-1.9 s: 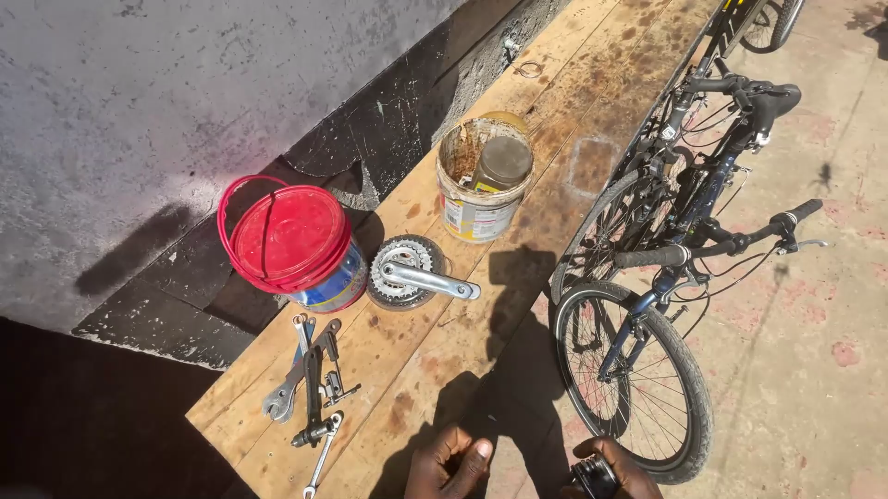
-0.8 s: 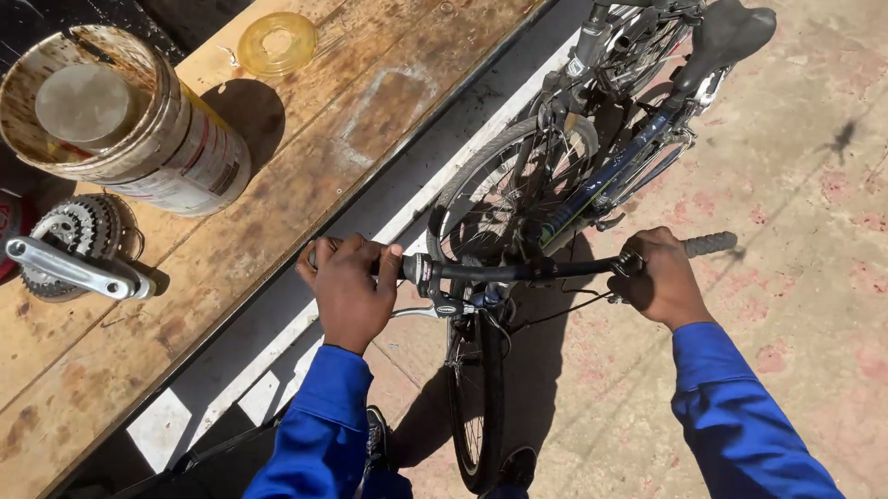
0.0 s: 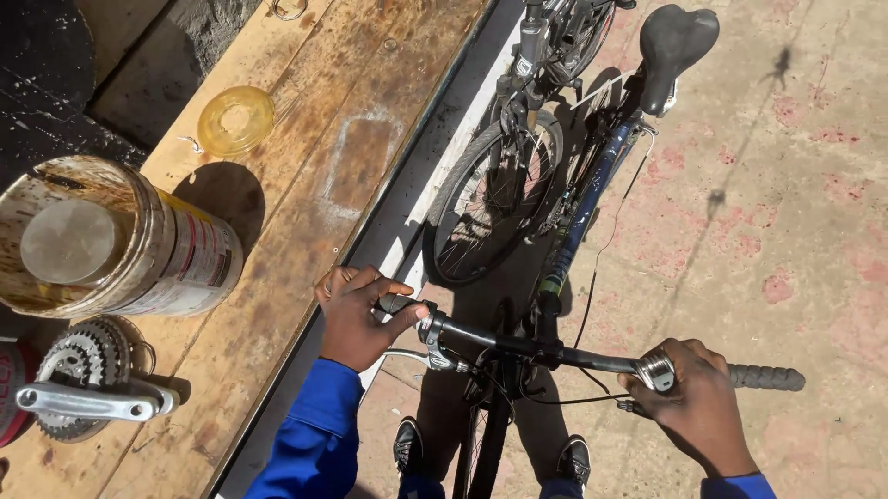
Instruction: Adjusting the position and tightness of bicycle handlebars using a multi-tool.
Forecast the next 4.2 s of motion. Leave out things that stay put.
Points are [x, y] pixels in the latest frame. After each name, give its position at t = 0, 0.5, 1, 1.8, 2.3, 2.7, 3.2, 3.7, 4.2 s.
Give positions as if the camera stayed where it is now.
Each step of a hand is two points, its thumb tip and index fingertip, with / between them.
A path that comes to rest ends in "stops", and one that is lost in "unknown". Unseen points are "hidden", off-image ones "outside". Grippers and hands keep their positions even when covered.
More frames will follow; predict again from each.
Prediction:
folding metal multi-tool: [655, 371] [711, 383] [737, 398] [746, 417] [779, 426] [765, 372] [801, 401] [756, 439] [725, 485]
blue bicycle with black handlebars: [580, 222] [607, 236] [656, 250] [631, 258] [643, 243] [650, 234] [666, 242] [673, 226] [673, 226]
left hand: [423, 313]/[409, 297] [468, 362]/[439, 305] [507, 365]/[479, 316] [489, 317]/[475, 303] [480, 301]/[467, 307] [485, 320]/[473, 315] [554, 341]/[536, 323] [799, 462]/[775, 373] [754, 415]/[767, 378]
right hand: [621, 380]/[653, 373] [669, 400]/[710, 391] [697, 404]/[743, 408] [704, 410]/[715, 413] [726, 413]/[753, 418] [720, 369]/[741, 379] [838, 389]/[777, 364] [756, 442]/[725, 405] [713, 453]/[678, 445]

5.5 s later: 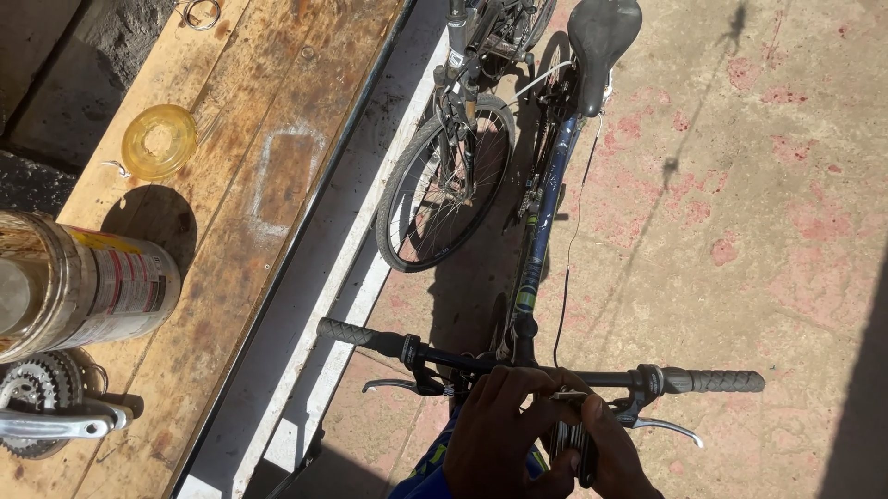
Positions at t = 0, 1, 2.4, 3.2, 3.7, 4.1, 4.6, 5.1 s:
folding metal multi-tool: [569, 437] hidden hidden hidden hidden hidden hidden [487, 293]
blue bicycle with black handlebars: [536, 254] [536, 254] [549, 243] [552, 243] [556, 236] [549, 227] [537, 215] [535, 205]
left hand: [574, 448]/[578, 414] [493, 386]/[492, 415] [528, 323]/[526, 321] [532, 327]/[534, 319] [526, 333]/[537, 319] [534, 303]/[525, 313] [528, 271]/[497, 304] [490, 267]/[511, 292]
right hand: [592, 392]/[537, 392] [524, 448]/[504, 454] [610, 345]/[619, 364] [614, 350]/[626, 381] [613, 351]/[629, 386] [601, 346]/[618, 382] [576, 335]/[596, 369] [575, 325]/[592, 362]

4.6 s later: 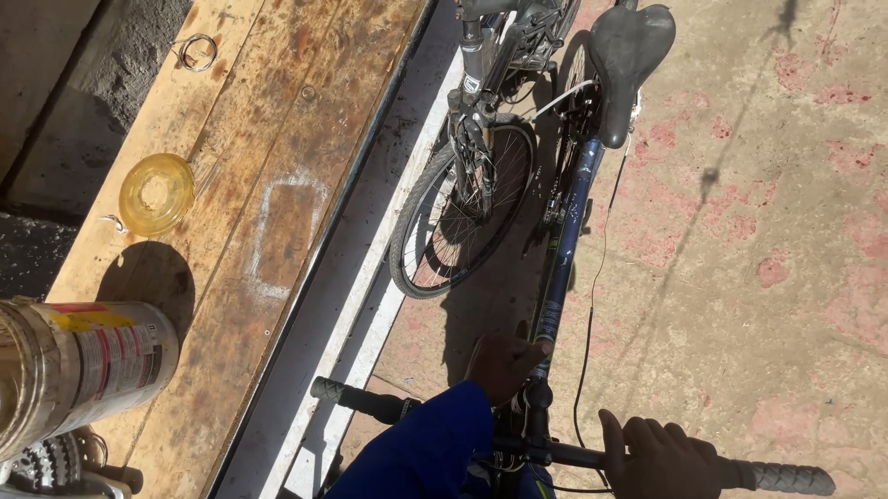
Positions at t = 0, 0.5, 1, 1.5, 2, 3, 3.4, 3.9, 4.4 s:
folding metal multi-tool: hidden [502, 361] [505, 364] [501, 377] [505, 381] hidden hidden hidden hidden
blue bicycle with black handlebars: [558, 288] [553, 287] [557, 286] [561, 289] [555, 289] [562, 306] [559, 302] [559, 307] [549, 305]
left hand: [548, 341]/[513, 376] [505, 331]/[529, 360] [520, 344]/[525, 365] [514, 336]/[508, 368] [528, 401]/[498, 374] [562, 382]/[542, 389] [543, 390]/[544, 382] [531, 397]/[541, 385] [541, 393]/[537, 382]
right hand: [605, 414]/[628, 454] [603, 408]/[624, 454] [608, 405]/[626, 449] [608, 408]/[631, 450] [624, 413]/[644, 457] [646, 448]/[656, 456] [651, 431]/[677, 482] [647, 431]/[673, 484] [640, 428]/[665, 479]

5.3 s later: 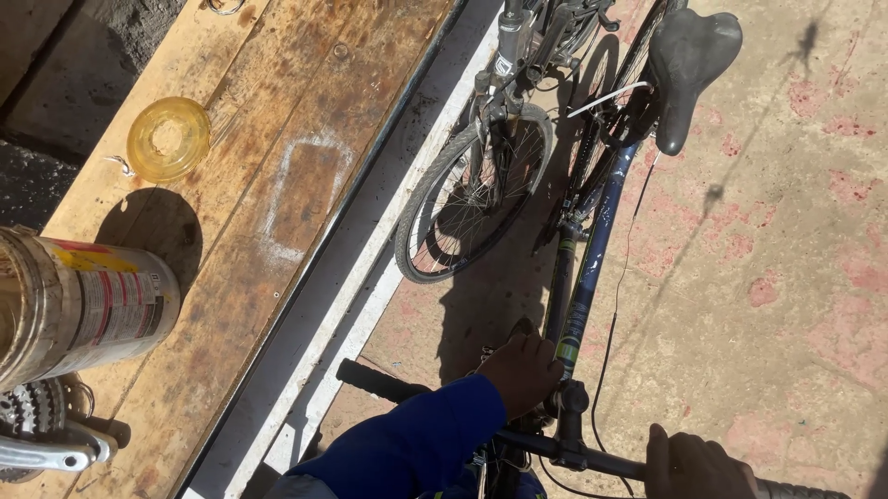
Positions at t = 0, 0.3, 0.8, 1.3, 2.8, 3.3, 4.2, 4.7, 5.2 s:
folding metal multi-tool: hidden hidden hidden [512, 373] hidden [502, 337] [367, 294] [431, 305] [426, 313]
blue bicycle with black handlebars: [583, 298] [579, 300] [575, 297] [571, 297] [597, 304] [589, 300] [572, 312] [602, 319] [604, 317]
left hand: [539, 379]/[549, 363] [530, 380]/[543, 367] [520, 367]/[531, 339] [501, 377]/[532, 354] [525, 307]/[536, 346] [535, 346]/[489, 318] [389, 289]/[375, 292] [450, 309]/[414, 295] [450, 314]/[411, 310]
right hand: [654, 432]/[673, 482] [651, 431]/[670, 479] [646, 430]/[660, 476] [637, 426]/[648, 469] [667, 433]/[673, 481] [667, 425]/[672, 450] [730, 459]/outside [786, 485]/outside [787, 474]/outside

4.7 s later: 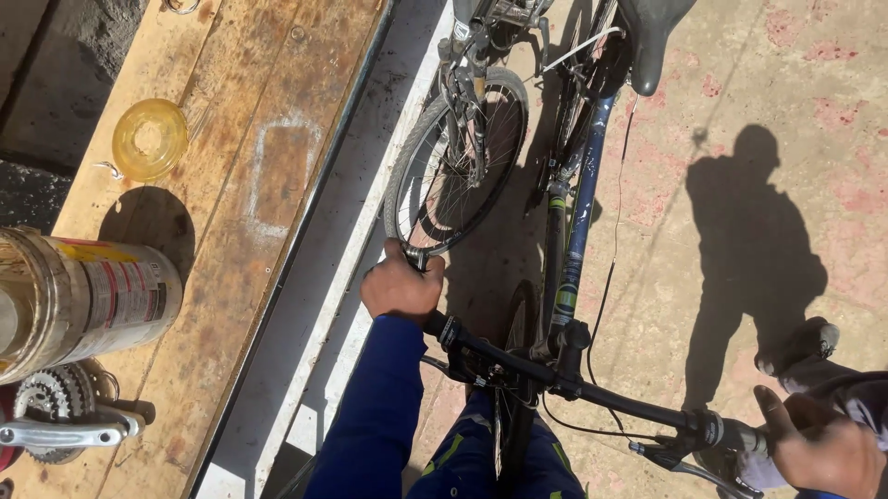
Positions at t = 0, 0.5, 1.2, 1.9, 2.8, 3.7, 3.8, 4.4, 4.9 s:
folding metal multi-tool: [415, 259] [412, 268] [406, 273] [401, 279] [405, 268] [377, 274] [377, 276] [388, 269] [387, 267]
left hand: [432, 260]/[399, 252] [433, 266]/[398, 268] [426, 273]/[389, 274] [421, 279]/[386, 280] [425, 268]/[387, 263] [393, 256]/[384, 271] [391, 258]/[383, 272] [411, 263]/[396, 267] [410, 261]/[395, 264]
right hand: [761, 384]/[774, 432] [764, 375]/[772, 406] [756, 372]/[773, 421] [752, 362]/[763, 409] [753, 370]/[762, 417] [699, 376]/[700, 380] [688, 376]/[689, 386] [679, 384]/[684, 400] [678, 378]/[683, 399]

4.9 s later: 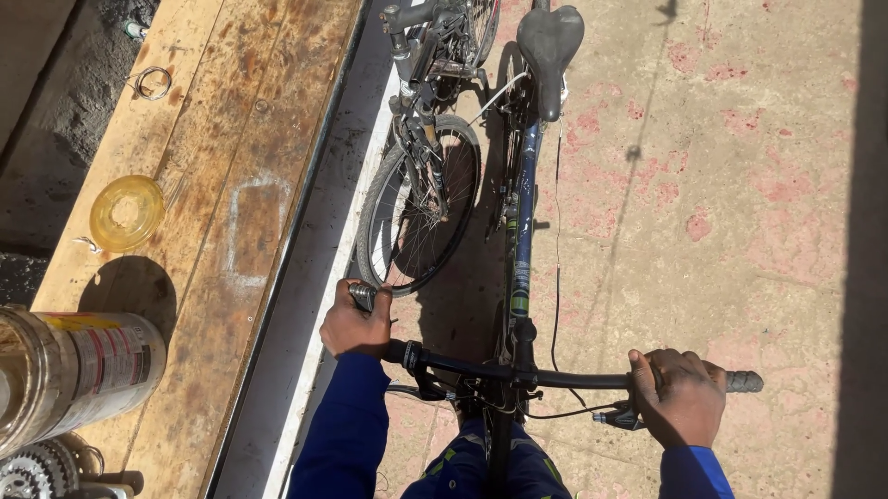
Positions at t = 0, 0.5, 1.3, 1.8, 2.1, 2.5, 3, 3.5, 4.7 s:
folding metal multi-tool: [362, 295] [354, 301] [477, 400] [504, 390] [468, 316] [480, 309] [489, 316] [499, 323] [493, 337]
blue bicycle with black handlebars: [523, 256] [523, 253] [506, 245] [506, 245] [506, 245] [521, 246] [528, 247] [533, 250] [522, 255]
left hand: [383, 287]/[369, 292] [370, 282]/[365, 291] [499, 404]/[487, 384] [508, 396]/[510, 369] [481, 321]/[480, 295] [494, 307]/[498, 303] [500, 307]/[493, 326] [513, 313]/[503, 329] [504, 317]/[491, 321]
right hand: [635, 357]/[645, 378] [636, 362]/[647, 359] [505, 390]/[508, 411] [535, 388]/[529, 387] [633, 326]/[646, 329] [656, 336]/[666, 353] [661, 336]/[668, 356] [664, 338]/[674, 363] [745, 242]/[730, 290]

